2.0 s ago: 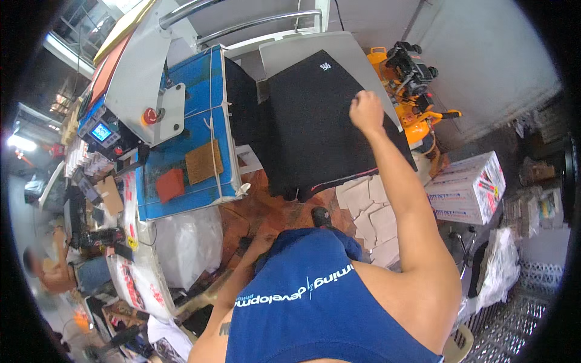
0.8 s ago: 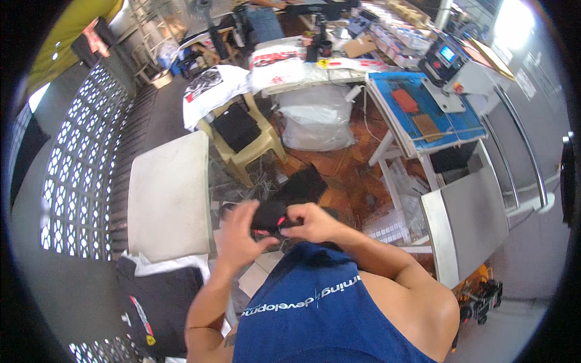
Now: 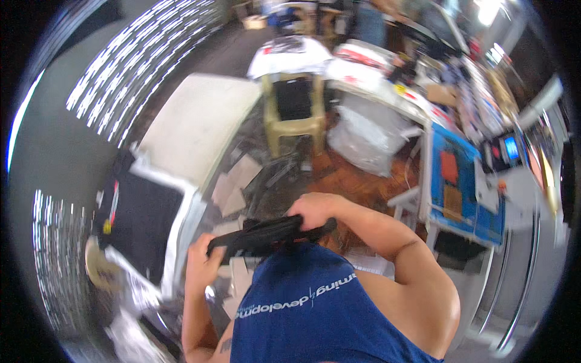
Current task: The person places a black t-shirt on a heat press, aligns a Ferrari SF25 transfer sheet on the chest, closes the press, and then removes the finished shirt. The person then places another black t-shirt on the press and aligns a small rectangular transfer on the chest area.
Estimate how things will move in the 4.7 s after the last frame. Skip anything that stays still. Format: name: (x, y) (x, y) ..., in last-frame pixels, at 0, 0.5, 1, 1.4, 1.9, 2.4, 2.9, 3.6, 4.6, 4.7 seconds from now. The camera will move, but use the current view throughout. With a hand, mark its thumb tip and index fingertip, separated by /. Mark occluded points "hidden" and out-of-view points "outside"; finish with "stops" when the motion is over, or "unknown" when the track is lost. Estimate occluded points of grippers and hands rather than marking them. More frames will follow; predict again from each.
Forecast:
black t-shirt: (265, 236) (173, 263) (72, 204) (89, 208) (125, 219) (140, 200) hidden hidden hidden hidden
heat press head with blue platen: (481, 177) (481, 177) (481, 177) (481, 177) (481, 177) (481, 177) (481, 177) (489, 189) (489, 178) (491, 177)
left hand: (222, 248)/(219, 242) (140, 338)/(131, 324) unknown
right hand: (303, 229)/(297, 223) (224, 140)/(210, 135) (43, 91)/(45, 89) (111, 149)/(108, 150) (307, 211)/(313, 210) (322, 234)/(325, 236) (472, 145)/(481, 139) (475, 154)/(481, 159) (472, 153)/(477, 151) (472, 153)/(478, 151)

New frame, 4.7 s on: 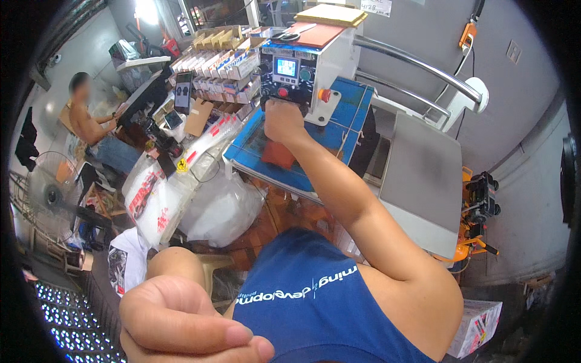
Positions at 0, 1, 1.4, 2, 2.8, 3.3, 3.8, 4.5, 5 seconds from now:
black t-shirt: hidden hidden (322, 115) (337, 105) (297, 152) (306, 153) stops
heat press head with blue platen: (302, 93) (339, 112) (406, 134) (436, 142) stops
clear logo transfer film strip: hidden hidden hidden hidden (320, 132) (320, 132) (321, 134) (322, 135) (381, 112)
left hand: outside (220, 131)/(223, 126) (274, 133)/(271, 131) (298, 74)/(300, 74) (247, 162)/(250, 160) (275, 139)/(278, 133) (277, 140)/(281, 134) (279, 137)/(288, 130) (280, 136)/(292, 129)
right hand: (272, 120)/(272, 110) (316, 138)/(326, 131) (399, 159)/(413, 158) (344, 147)/(357, 137) (290, 170)/(298, 166) (290, 132)/(291, 127) (308, 130)/(312, 129) (305, 131)/(310, 128) (403, 98)/(405, 97)

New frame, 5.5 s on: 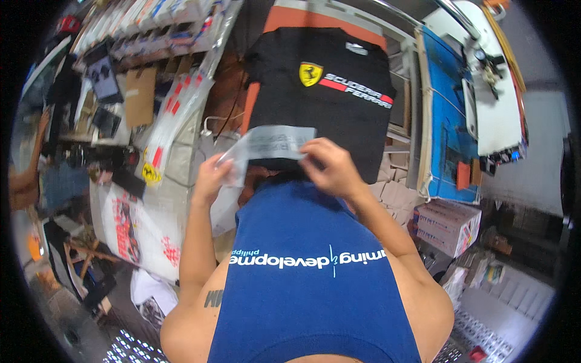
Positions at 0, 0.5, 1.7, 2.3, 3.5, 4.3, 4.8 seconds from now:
black t-shirt: (318, 102) (318, 102) (380, 238) (358, 182) (332, 188) (301, 156) (320, 88)
left hand: (234, 162)/(236, 157) (211, 187)/(218, 192) (344, 185)/(356, 171) (310, 203)/(308, 189) (237, 181)/(241, 175) (195, 136)/(191, 125) outside
right hand: (306, 162)/(304, 153) (300, 168)/(298, 163) (417, 282)/(436, 267) (420, 195)/(422, 202) (418, 208)/(418, 201) (419, 186)/(422, 181) (416, 42)/(421, 44)

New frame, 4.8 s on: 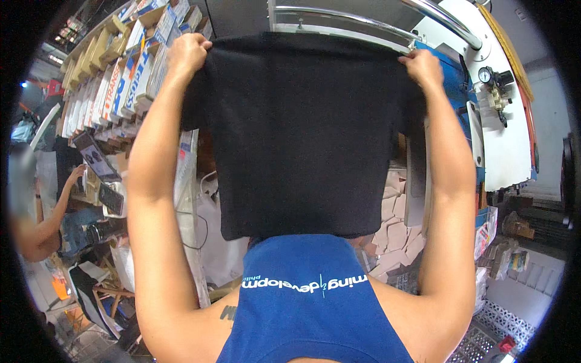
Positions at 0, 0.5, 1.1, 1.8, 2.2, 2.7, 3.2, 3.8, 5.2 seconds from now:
black t-shirt: (304, 136) (301, 128) (298, 137) (301, 143) (301, 140) (298, 155) (301, 152) (298, 156) (302, 129)
left hand: (206, 42)/(203, 43) (232, 43)/(227, 41) (256, 101)/(260, 88) (216, 182)/(226, 191) (217, 198)/(219, 195) (235, 174)/(234, 163) (214, 189)/(224, 187) (211, 197)/(217, 198) (269, 59)/(261, 58)
right hand: (401, 60)/(408, 60) (366, 49)/(375, 49) (344, 150)/(357, 129) (375, 193)/(370, 192) (381, 200)/(379, 203) (366, 193)/(372, 188) (381, 194)/(375, 195) (389, 197)/(385, 196) (325, 60)/(332, 59)

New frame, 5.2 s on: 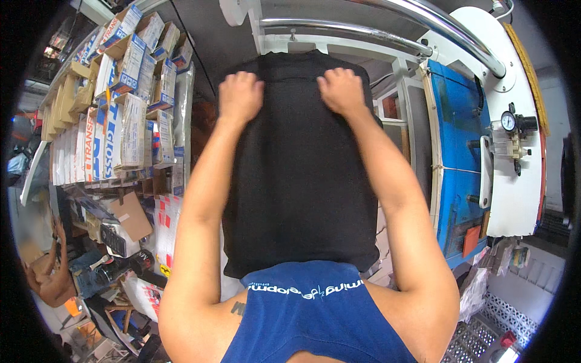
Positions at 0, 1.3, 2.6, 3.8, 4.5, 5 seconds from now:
black t-shirt: (300, 159) (300, 156) (298, 161) (296, 189) (307, 162) (307, 162)
Ferrari SF25 transfer sheet: (145, 295) (145, 295) (145, 295) (145, 295) (145, 295) (179, 304)
left hand: (258, 85)/(249, 83) (214, 122)/(208, 120) (206, 160)/(209, 154) (215, 237)/(218, 232) (197, 259)/(192, 256) (191, 292)/(182, 298)
right hand: (323, 81)/(330, 79) (380, 122)/(381, 122) (387, 167)/(384, 169) (385, 233)/(380, 229) (390, 212)/(396, 209) (333, 205)/(338, 188)

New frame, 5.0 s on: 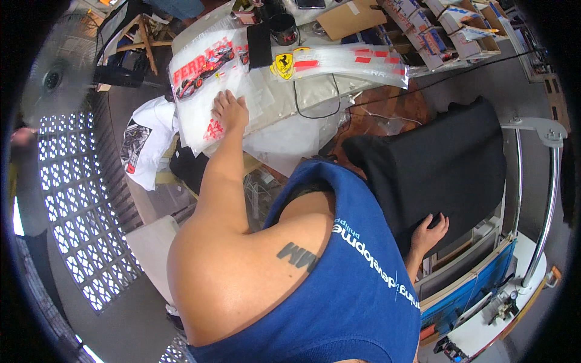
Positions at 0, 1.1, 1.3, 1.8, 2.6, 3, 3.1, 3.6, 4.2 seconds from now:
black t-shirt: (434, 172) (434, 172) (434, 172) (434, 172) (443, 169) (450, 183) stops
Ferrari SF25 transfer sheet: (212, 89) (439, 177) (450, 203) (449, 217) (456, 207) (450, 214) (451, 214) (458, 197) (466, 195)
left hand: (243, 98)/(225, 91) (403, 192)/(409, 176) (409, 185)/(421, 176) (470, 131)/(479, 132) (459, 116)/(470, 114) (471, 132)/(478, 134) (472, 133)/(479, 137) (428, 97)/(427, 95) (406, 168)/(421, 160)
right hand: (432, 216)/(443, 214) (429, 183)/(428, 175) (439, 218)/(441, 211) (433, 241)/(436, 238) (446, 231)/(447, 228) (437, 240)/(435, 238) (436, 241)/(434, 239) (445, 223)/(444, 220) (427, 230)/(440, 232)

